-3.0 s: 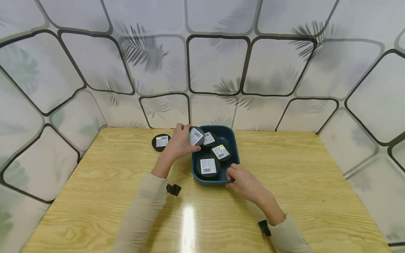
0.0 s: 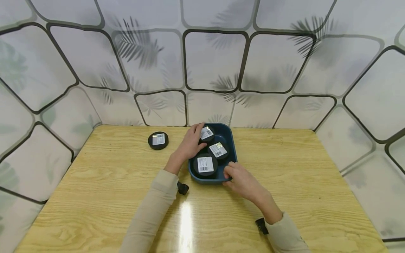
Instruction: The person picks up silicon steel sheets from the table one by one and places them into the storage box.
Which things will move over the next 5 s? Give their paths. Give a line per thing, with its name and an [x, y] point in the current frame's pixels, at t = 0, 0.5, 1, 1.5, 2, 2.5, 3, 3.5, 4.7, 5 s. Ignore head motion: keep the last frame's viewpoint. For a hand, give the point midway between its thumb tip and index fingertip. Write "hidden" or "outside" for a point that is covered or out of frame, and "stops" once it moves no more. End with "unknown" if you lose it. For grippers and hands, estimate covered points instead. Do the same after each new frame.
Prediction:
left hand: [205, 132] [205, 133] [204, 132] [198, 130] [190, 130] [177, 132] [170, 130] [160, 131] [157, 137] [157, 137]

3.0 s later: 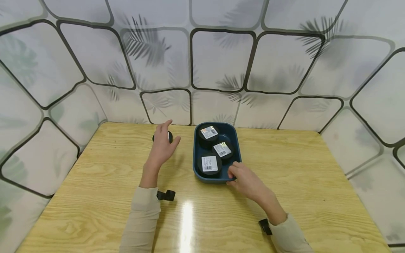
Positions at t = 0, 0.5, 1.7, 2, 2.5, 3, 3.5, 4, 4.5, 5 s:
left hand: [176, 128] [165, 129] [162, 135] [162, 135] [163, 136] [165, 136] stops

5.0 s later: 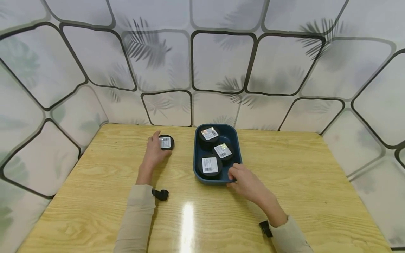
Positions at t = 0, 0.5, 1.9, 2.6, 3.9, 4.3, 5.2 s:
black round silicon steel disc with white label: [165, 143] [165, 145] [164, 144] [166, 143] [172, 140] [174, 140] [178, 139]
left hand: [165, 140] [165, 142] [163, 142] [166, 141] [172, 139] [174, 139] [179, 138]

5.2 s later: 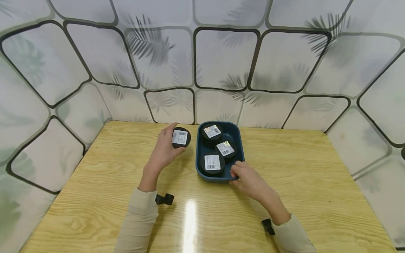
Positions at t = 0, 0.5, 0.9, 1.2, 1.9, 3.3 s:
black round silicon steel disc with white label: [181, 137] [183, 138] [187, 137] [193, 137] [207, 138] [229, 146]
left hand: [181, 136] [183, 137] [188, 136] [194, 136] [207, 136] [230, 143]

